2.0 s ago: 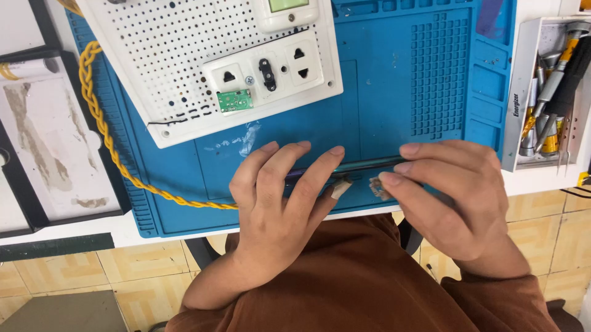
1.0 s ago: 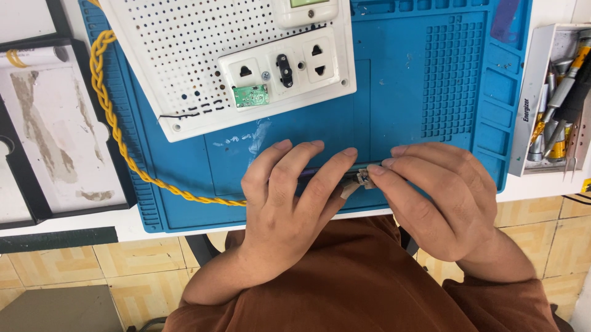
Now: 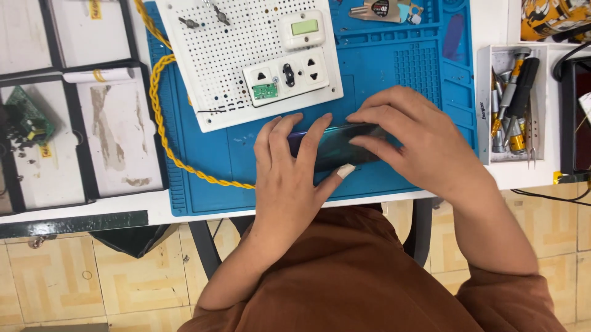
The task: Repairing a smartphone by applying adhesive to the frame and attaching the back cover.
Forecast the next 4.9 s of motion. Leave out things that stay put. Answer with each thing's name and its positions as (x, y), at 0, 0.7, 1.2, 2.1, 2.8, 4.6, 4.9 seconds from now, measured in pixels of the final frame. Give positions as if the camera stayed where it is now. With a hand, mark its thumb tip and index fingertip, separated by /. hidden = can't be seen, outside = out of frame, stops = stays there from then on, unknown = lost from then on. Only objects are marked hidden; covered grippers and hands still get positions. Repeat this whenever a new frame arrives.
blue-green gradient smartphone: (342, 145) (345, 156) (342, 155) (341, 153) (343, 153) (348, 156) (350, 160)
squeeze bottle of yellow liquid: hidden outside outside (409, 165) (554, 27) (506, 35) (506, 35)
left hand: (347, 160)/(325, 119) (353, 173)/(333, 131) (352, 173)/(330, 129) (350, 173)/(330, 127) (350, 172)/(332, 127) (360, 173)/(337, 130) (359, 175)/(338, 134)
right hand: (357, 138)/(351, 116) outside unknown

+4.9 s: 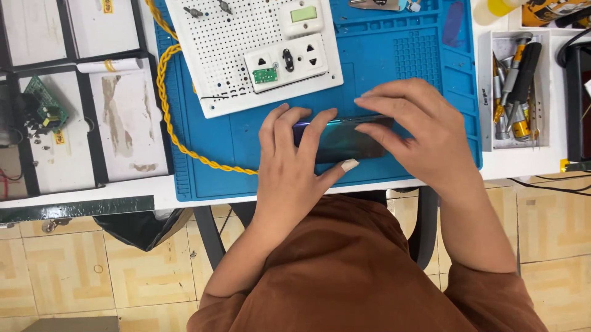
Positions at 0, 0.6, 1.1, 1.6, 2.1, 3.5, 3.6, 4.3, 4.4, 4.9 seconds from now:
blue-green gradient smartphone: (344, 139) (342, 143) (343, 143) (343, 143) (342, 144) (342, 143) (342, 143) (335, 148) stops
left hand: (353, 155)/(331, 113) (351, 158)/(326, 119) (351, 158)/(325, 121) (351, 158)/(325, 121) (350, 158)/(325, 121) (350, 159)/(325, 123) (350, 159)/(325, 123) (348, 158)/(310, 129) stops
right hand: (359, 122)/(359, 101) (363, 120)/(358, 120) (355, 122)/(354, 120) (355, 122)/(353, 122) (354, 123)/(352, 122) (348, 123)/(350, 122) (348, 123)/(350, 122) (350, 134)/(349, 127) (349, 133)/(348, 128) (346, 129)/(348, 128)

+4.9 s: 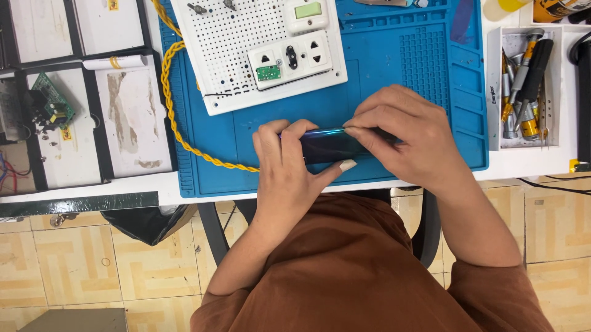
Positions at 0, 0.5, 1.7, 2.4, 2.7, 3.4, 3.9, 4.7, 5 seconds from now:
metal razor blade: (346, 128) (344, 126) (332, 127) (327, 139) (327, 133) (331, 131) (332, 141) (323, 128) (323, 126)
right hand: (347, 127)/(349, 127) (346, 128)/(349, 125) (335, 130)/(341, 129) (333, 137)/(330, 131) (332, 131)/(333, 135) (343, 123)/(331, 124) (335, 157)/(331, 130) (331, 130)/(334, 133) (328, 130)/(337, 137)

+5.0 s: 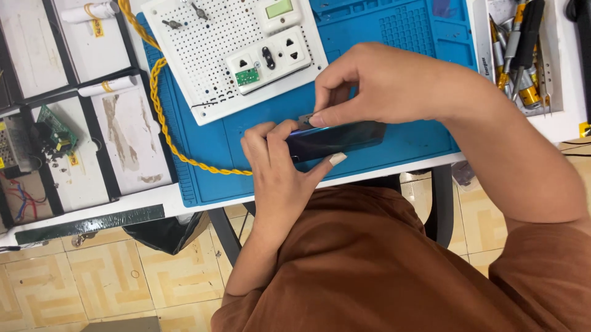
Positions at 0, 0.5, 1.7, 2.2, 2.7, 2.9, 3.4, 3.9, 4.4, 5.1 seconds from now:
metal razor blade: (307, 120) (307, 121) (309, 124) (316, 127) (315, 128) (320, 134) (326, 139) (327, 142) (327, 142) (319, 139)
squeeze bottle of yellow liquid: hidden hidden hidden outside outside (480, 50) (412, 125) (381, 122) (380, 119) outside
left hand: (339, 151)/(293, 125) (341, 154)/(293, 125) (340, 153)/(294, 120) (342, 155)/(300, 123) (341, 155)/(300, 124) (340, 154)/(298, 127) (340, 152)/(302, 128) (340, 154)/(304, 130) (340, 154)/(304, 130) (338, 155)/(299, 128)
right hand: (312, 123)/(323, 129) (313, 123)/(325, 129) (319, 126)/(320, 125) outside outside (461, 49)/(511, 3) (402, 167)/(390, 98) (385, 155)/(358, 97) (382, 148)/(359, 94) outside

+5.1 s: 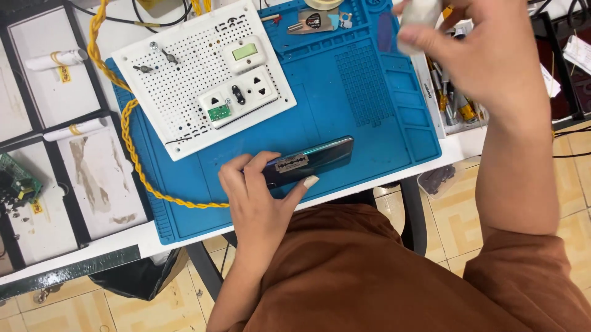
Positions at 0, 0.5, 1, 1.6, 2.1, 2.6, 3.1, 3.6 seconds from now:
blue-green gradient smartphone: (306, 161) (308, 162) (308, 165) (299, 167) (299, 167) (299, 167) (295, 167) (290, 170)
metal razor blade: (292, 163) (296, 162) (297, 163) (285, 163) (284, 156) (285, 152) (287, 163) (279, 167)
squeeze bottle of yellow liquid: (420, 20) (408, 26) (399, 29) stops
left hand: (310, 176)/(271, 154) (314, 175)/(275, 153) (310, 175)/(274, 156) (310, 174)/(275, 155) (310, 175)/(275, 155) (309, 175)/(274, 156) (310, 182)/(265, 158) (302, 182)/(259, 175)

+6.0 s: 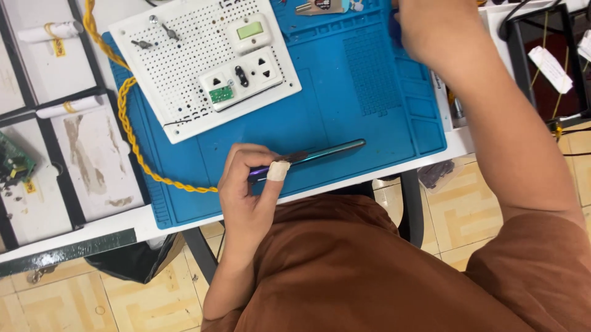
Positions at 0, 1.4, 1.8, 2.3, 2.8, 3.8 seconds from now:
blue-green gradient smartphone: (307, 158) (298, 158) (298, 158) (300, 160) (299, 161) (299, 145)
metal razor blade: (294, 156) (289, 155) (289, 154) (292, 155) (292, 156) (272, 121)
thin purple plastic pry card: (395, 30) (325, 155) (334, 152) (324, 159) (323, 161) (335, 107)
left hand: (282, 163)/(276, 166) (279, 163)/(274, 163) (280, 163)/(274, 162) (281, 164)/(276, 164) (282, 165)/(276, 163) (271, 144)/(252, 116)
right hand: (410, 14)/(400, 16) (328, 154)/(330, 151) (327, 155)/(335, 147) (320, 154)/(313, 155) (318, 152)/(313, 153) (319, 108)/(324, 101)

